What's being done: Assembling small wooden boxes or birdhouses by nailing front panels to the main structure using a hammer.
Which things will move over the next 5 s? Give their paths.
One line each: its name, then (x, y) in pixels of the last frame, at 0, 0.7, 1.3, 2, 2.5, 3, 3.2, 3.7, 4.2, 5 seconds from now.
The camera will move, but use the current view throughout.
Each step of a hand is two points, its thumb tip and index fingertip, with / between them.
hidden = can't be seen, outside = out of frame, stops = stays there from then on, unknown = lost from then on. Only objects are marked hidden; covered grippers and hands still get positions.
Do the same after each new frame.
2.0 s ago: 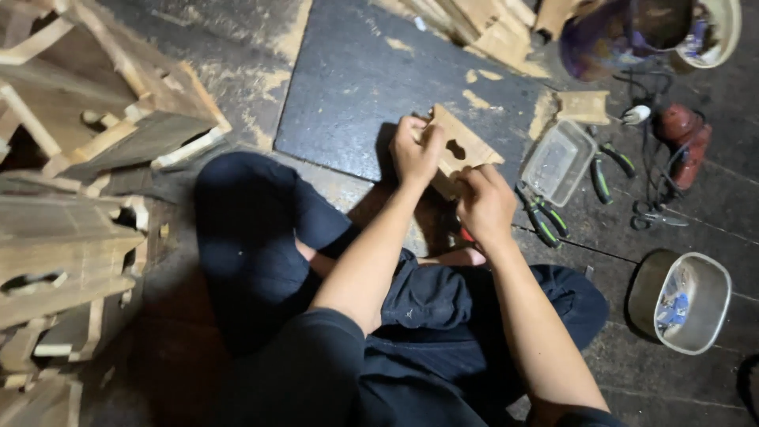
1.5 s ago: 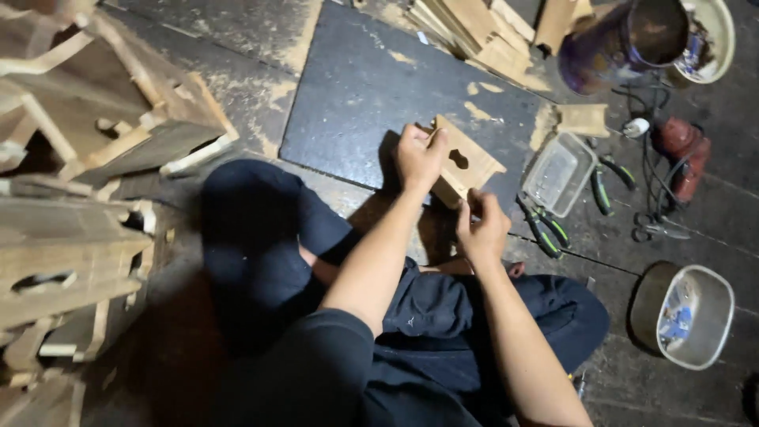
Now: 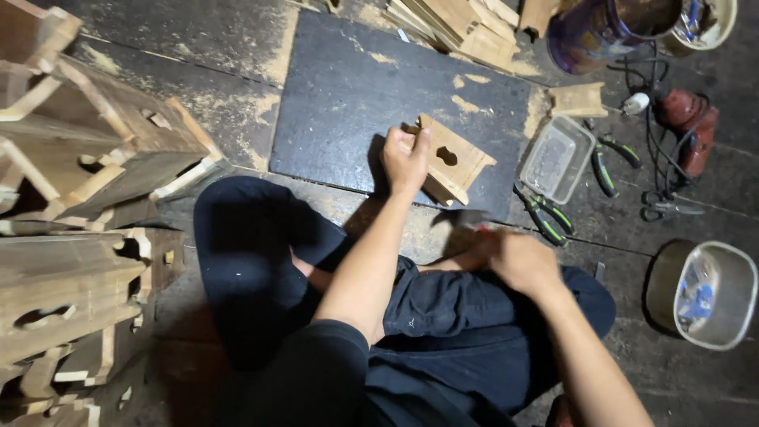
small wooden box with keyhole cutout: (451, 159) (450, 159) (446, 158) (446, 159) (446, 162) (449, 162) (411, 163) (433, 152) (439, 156) (447, 162)
claw hammer with red and black handle: (480, 231) (525, 197) (513, 196) (504, 212) (521, 233) (494, 224) (479, 234) (452, 247) (467, 244) (467, 244)
left hand: (428, 132)/(414, 139) (428, 133)/(415, 140) (426, 130)/(412, 139) (427, 131)/(411, 137) (427, 135)/(412, 142) (433, 136)/(416, 145) (418, 131)/(400, 121) (426, 189)/(429, 123) (415, 207)/(420, 142) (413, 200)/(437, 142)
right hand: (497, 259)/(503, 250) (514, 219)/(521, 196) (506, 221)/(514, 190) (499, 235)/(502, 215) (511, 258)/(523, 235) (491, 245)/(493, 233) (486, 267)/(487, 247) (487, 255)/(488, 246) (552, 178)/(549, 165) (552, 176)/(551, 168)

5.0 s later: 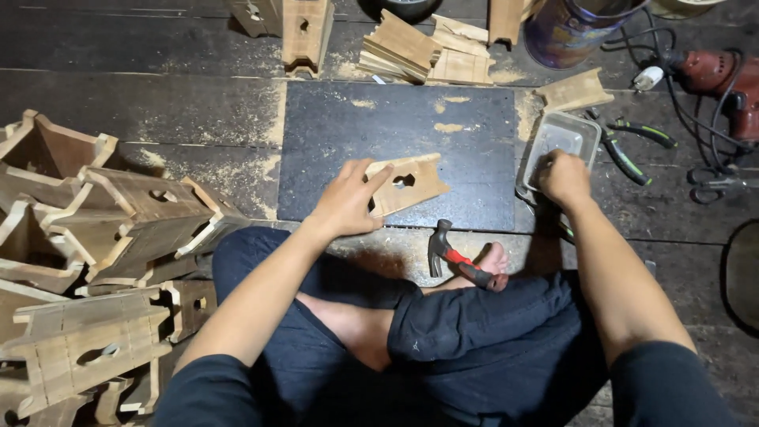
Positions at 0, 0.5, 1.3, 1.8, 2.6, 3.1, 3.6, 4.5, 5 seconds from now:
left hand: (379, 225)/(390, 168) (381, 217)/(369, 158) (385, 225)/(373, 157) stops
right hand: (547, 172)/(545, 164) (561, 166)/(553, 139) (446, 174)/(448, 164) (566, 171)/(571, 162) (532, 148)/(525, 142) (395, 204)/(390, 196) (400, 194)/(389, 199) (390, 205)/(389, 206) (388, 204)/(390, 205)

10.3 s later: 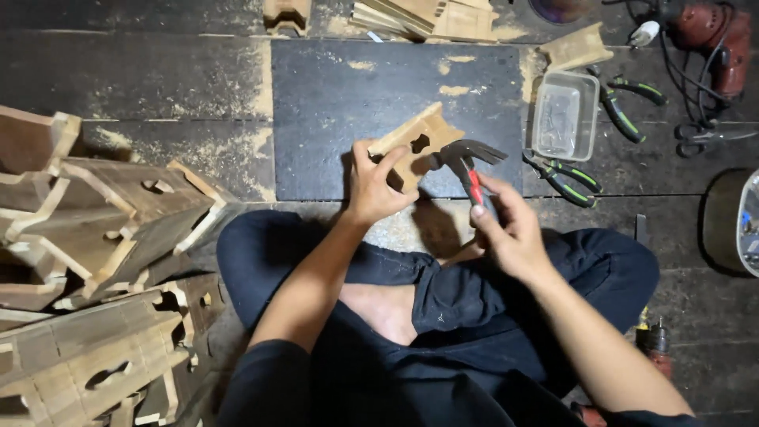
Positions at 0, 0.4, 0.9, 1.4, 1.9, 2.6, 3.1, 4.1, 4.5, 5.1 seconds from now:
small wooden box with keyhole cutout: (415, 146) (415, 152) (409, 152) (421, 141) (420, 141) (432, 94) (446, 95) (461, 94) (459, 89) (463, 86)
claw hammer with red and black handle: (474, 185) (469, 104) (431, 100) (503, 117) hidden hidden hidden (542, 154) (474, 111) (471, 125)
left hand: (413, 191)/(407, 150) (412, 196)/(367, 123) (412, 182)/(389, 125) (410, 188)/(383, 114) (396, 175)/(401, 108) (403, 51)/(432, 33) (418, 63)/(441, 55) (425, 90)/(437, 82) (419, 91)/(428, 83) (422, 90)/(429, 83)
right hand: (478, 209)/(477, 175) (453, 138)/(468, 102) (425, 125)/(427, 105) (491, 134)/(509, 118) (431, 174)/(454, 104) (428, 134)/(457, 79) (430, 134)/(470, 81) (536, 193)/(549, 174) (473, 154)/(482, 123) (470, 163)/(476, 137)

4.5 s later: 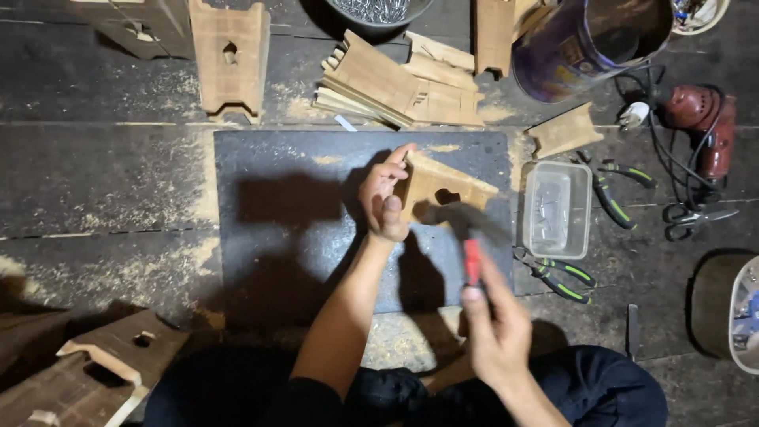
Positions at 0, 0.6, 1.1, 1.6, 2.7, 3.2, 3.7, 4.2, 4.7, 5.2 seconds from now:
small wooden box with keyhole cutout: (446, 193) (451, 191) (453, 193) (446, 190) (407, 186) (406, 188) (401, 208) stops
claw hammer with red and black handle: (472, 261) (464, 261) (469, 268) (487, 279) (428, 315) (430, 341) stops
left hand: (396, 200)/(406, 177) (400, 199)/(408, 178) (407, 199)/(412, 178) (405, 195)/(406, 175) (371, 195)/(369, 173) (392, 240)/(368, 168) (376, 255)/(365, 176) stops
right hand: (467, 294)/(476, 250) (460, 290)/(467, 254) (462, 299)/(466, 264) (475, 302)/(488, 275) (457, 313)/(462, 302) (530, 200)/(530, 182) (445, 232)/(444, 230) (429, 229)/(430, 230) (443, 232)/(422, 229) (434, 229)/(424, 213)

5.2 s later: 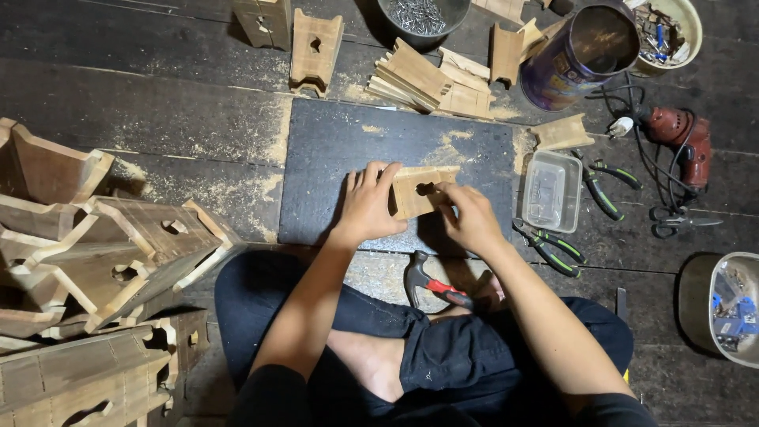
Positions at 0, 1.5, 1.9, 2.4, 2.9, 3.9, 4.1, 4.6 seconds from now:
claw hammer with red and black handle: (438, 287) (490, 224) (475, 221) (499, 225) (469, 219) (483, 220) (461, 228) (480, 251)
left hand: (401, 226)/(398, 166) (422, 212)/(425, 204) (423, 213)/(424, 207) (423, 216)/(419, 196) (422, 216)/(420, 196) (424, 215)/(420, 196) (426, 215)/(422, 196) (411, 221)/(421, 199)
right hand: (445, 207)/(436, 189) (495, 241)/(488, 223) (478, 235)/(476, 211) (483, 238)/(500, 213) (460, 241)/(463, 223) (477, 236)/(482, 218) (458, 244)/(462, 226) (472, 274)/(480, 251)

